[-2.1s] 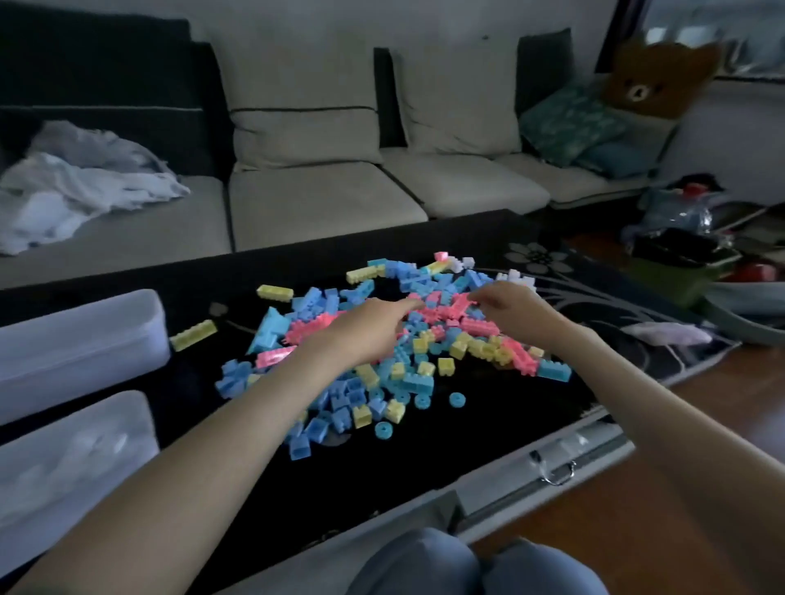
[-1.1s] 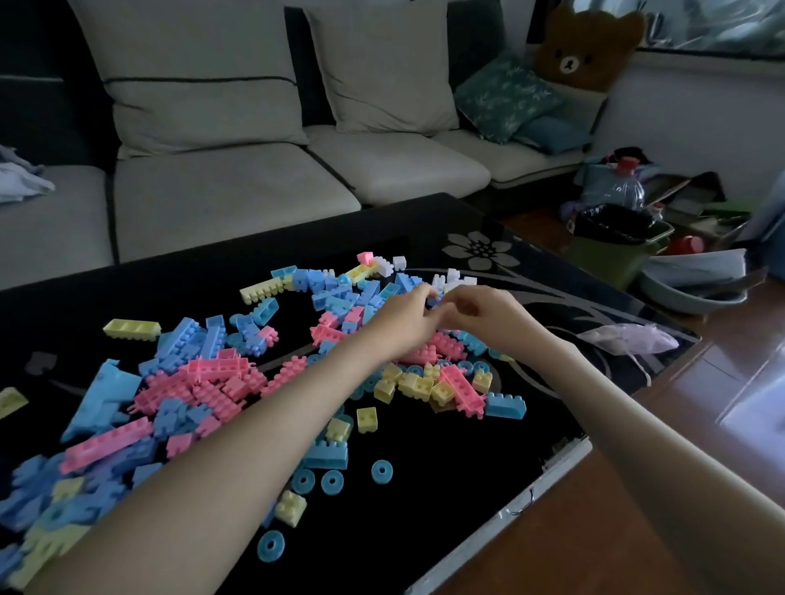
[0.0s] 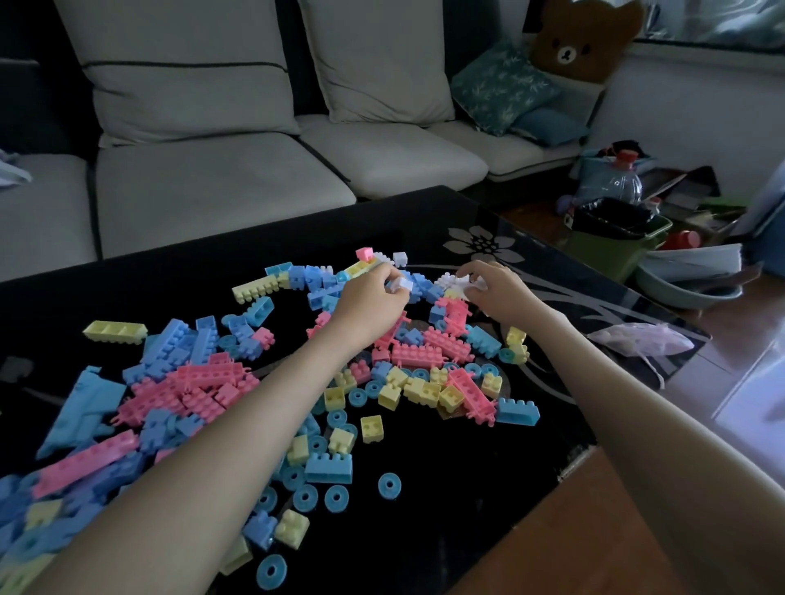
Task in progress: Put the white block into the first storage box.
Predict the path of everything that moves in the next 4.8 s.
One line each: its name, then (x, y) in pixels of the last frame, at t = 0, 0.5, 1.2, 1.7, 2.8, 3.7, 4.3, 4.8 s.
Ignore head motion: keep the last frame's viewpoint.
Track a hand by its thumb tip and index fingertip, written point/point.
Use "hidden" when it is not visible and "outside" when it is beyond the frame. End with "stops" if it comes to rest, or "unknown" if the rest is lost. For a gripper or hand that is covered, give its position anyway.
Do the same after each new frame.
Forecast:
handful of small white blocks: (401, 283) (298, 307) hidden hidden hidden hidden hidden hidden
small white blocks: (391, 259) (391, 259) (391, 259) (391, 259) (381, 259) (315, 284) hidden hidden
left hand: (405, 281)/(405, 284) (319, 302)/(325, 294) outside outside (320, 272)/(336, 254) (291, 280)/(285, 283) unknown
right hand: (466, 286)/(457, 273) (316, 290)/(294, 281) outside (64, 501)/(22, 435) (382, 263)/(374, 230) (313, 295)/(296, 261) outside outside

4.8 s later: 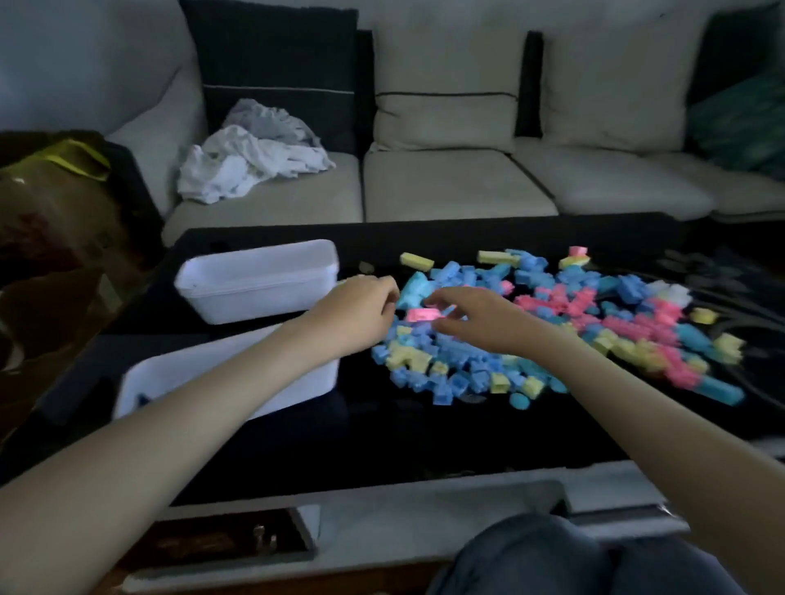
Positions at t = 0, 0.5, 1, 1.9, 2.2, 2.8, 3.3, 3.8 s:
cluster of white blocks: (669, 293) (669, 293) (669, 293) (684, 292) (684, 255) (460, 277) (265, 363) hidden
left hand: (391, 299)/(395, 298) (623, 334)/(628, 324) (633, 297)/(649, 291) (684, 288)/(677, 285) (709, 232)/(683, 250) (468, 278)/(469, 284) (241, 350)/(225, 354) (487, 282)/(471, 283)
right hand: (429, 321)/(424, 301) (678, 348)/(708, 331) (702, 301)/(698, 272) (698, 288)/(680, 280) (697, 247)/(680, 235) (480, 285)/(470, 255) (291, 355)/(284, 325) (495, 309)/(483, 308)

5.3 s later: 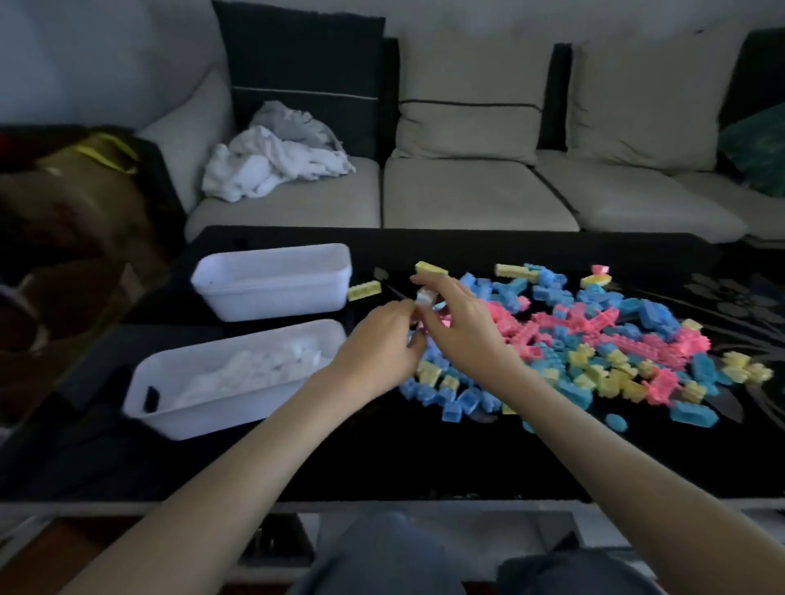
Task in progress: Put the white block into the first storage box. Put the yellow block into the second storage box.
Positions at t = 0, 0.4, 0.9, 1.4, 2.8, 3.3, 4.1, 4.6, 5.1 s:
white plastic storage box: (233, 378) (233, 378) (222, 378) (146, 364) (131, 360) stops
white plastic storage box: (272, 275) (272, 275) (272, 275) (272, 275) (223, 282) (220, 280) (246, 245) (236, 258) (271, 310)
stack of white plastic storage boxes: (276, 302) (276, 302) (276, 302) (276, 302) (234, 297) (235, 297) (267, 271) (295, 272) (261, 255)
left hand: (418, 325)/(417, 327) (296, 361)/(301, 354) (204, 350)/(192, 383) (201, 345)/(192, 342) (241, 314)/(246, 305) (225, 312)/(238, 300) (268, 282)/(271, 274) (247, 304)/(260, 280) (292, 383)/(281, 392)
right hand: (422, 303)/(411, 278) (284, 332)/(283, 280) (302, 342)/(302, 356) (205, 364)/(173, 378) (262, 307)/(251, 311) (262, 300)/(243, 318) (300, 308)/(302, 253) (278, 315)/(277, 285) (304, 275)/(300, 277)

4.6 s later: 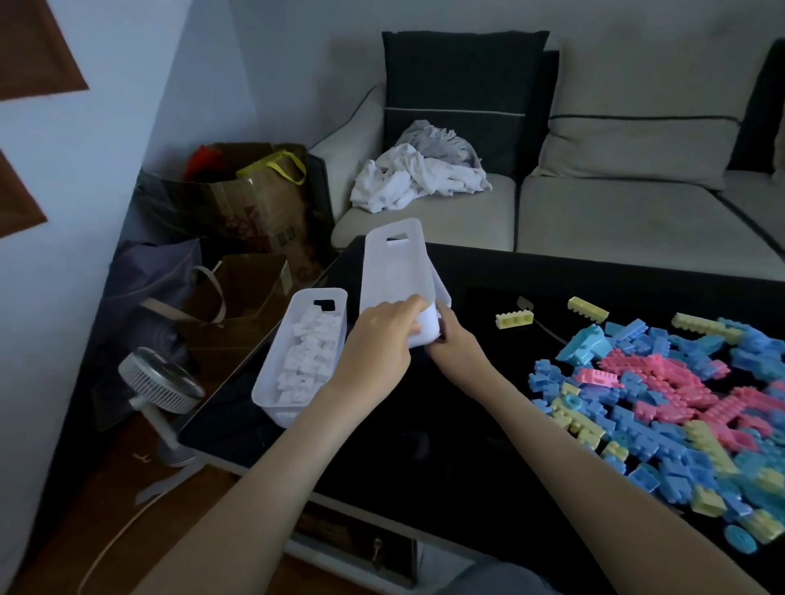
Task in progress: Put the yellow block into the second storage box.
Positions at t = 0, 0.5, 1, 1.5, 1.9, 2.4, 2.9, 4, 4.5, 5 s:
white plastic storage box: (399, 277) (431, 335) (420, 388) (392, 384) stops
stack of white plastic storage boxes: (437, 292) (409, 271) stops
long yellow block: (709, 449) (709, 449) (709, 449) (709, 449) (709, 449) (708, 448) (708, 447) (444, 365) (422, 336) hidden
long yellow block: hidden hidden hidden hidden hidden hidden hidden (404, 363) (372, 368) (404, 392)
left hand: (404, 323)/(419, 301) (443, 413)/(435, 422) (462, 405)/(446, 427) (549, 388)/(551, 386) (562, 419)/(569, 412) (573, 407)/(573, 386) (564, 398)/(568, 384) (403, 363)/(391, 358) (368, 370)/(360, 364) (361, 367)/(364, 366)
right hand: (426, 336)/(426, 305) (463, 303)/(451, 302) (447, 372)/(451, 345) (583, 404)/(579, 395) (707, 504)/(708, 483) (698, 455)/(682, 447) (740, 445)/(713, 424) (442, 364)/(443, 339) (425, 338)/(424, 312) (389, 359)/(384, 353)

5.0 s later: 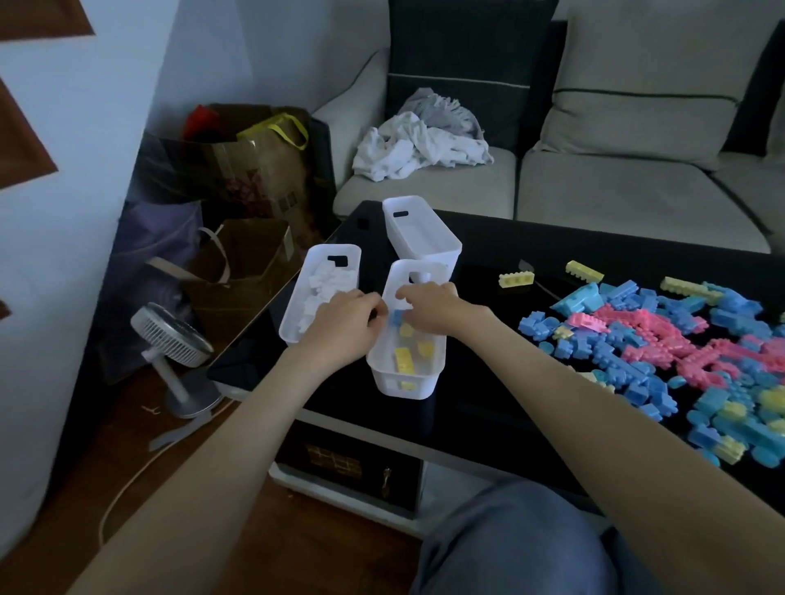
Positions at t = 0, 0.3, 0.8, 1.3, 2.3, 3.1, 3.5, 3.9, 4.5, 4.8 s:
long yellow block: (516, 280) (516, 280) (516, 280) (522, 287) (537, 304) (558, 336) (487, 275) (419, 317) hidden hidden
handful of small yellow blocks: (595, 382) (595, 382) (595, 382) (562, 361) (626, 358) (610, 367) (529, 301) (419, 351) hidden hidden
left hand: (382, 312)/(383, 312) (383, 304)/(386, 307) (501, 292)/(509, 292) (530, 291)/(539, 273) (526, 311)/(520, 310) (554, 352)/(538, 338) (487, 281)/(469, 277) (412, 308)/(397, 300) (542, 280)/(537, 254) (556, 298)/(554, 277)
right hand: (404, 309)/(399, 304) (398, 319)/(396, 319) (551, 326)/(553, 311) (555, 370)/(560, 362) (605, 360)/(588, 358) (606, 364)/(597, 358) (524, 301)/(517, 292) (419, 334)/(410, 305) (562, 335)/(555, 326) (573, 326)/(557, 317)

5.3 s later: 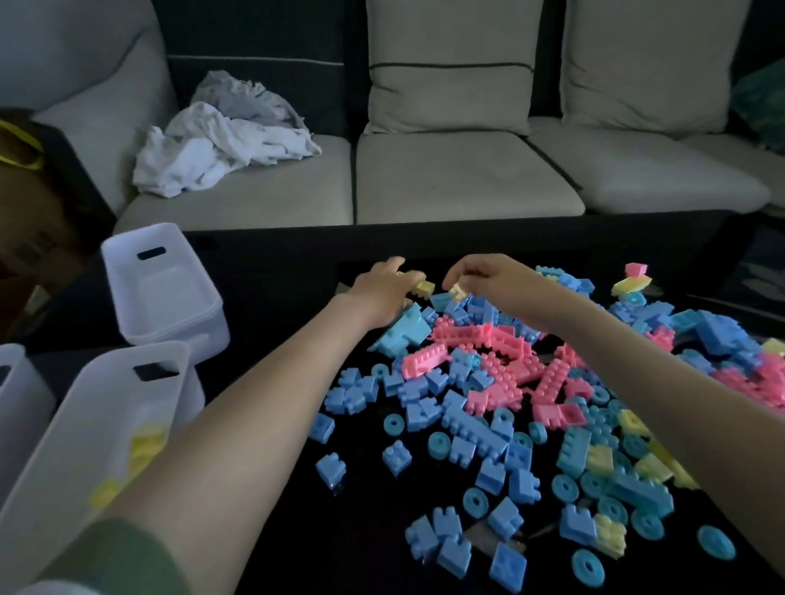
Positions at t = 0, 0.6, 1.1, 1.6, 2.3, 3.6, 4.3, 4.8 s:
small yellow block: (457, 292) (228, 383) hidden hidden hidden hidden hidden hidden
small yellow block: (608, 535) hidden hidden (618, 528) (555, 419) (463, 398) hidden hidden
bunch of yellow blocks: (656, 456) (656, 456) (656, 456) (656, 456) (674, 444) (554, 359) (110, 500) hidden
left hand: (409, 297)/(422, 272) (204, 339)/(172, 351) (217, 463)/(212, 379) outside/(671, 531) (581, 447)/(589, 434) (496, 428)/(472, 407) (84, 509)/(112, 437) (611, 484)/(620, 406)
right hand: (458, 279)/(440, 288) (258, 336)/(250, 308) (324, 405)/(303, 384) (727, 473)/(721, 429) (668, 452)/(659, 433) (551, 372)/(548, 350) (97, 534)/(71, 424) (639, 460)/(608, 421)

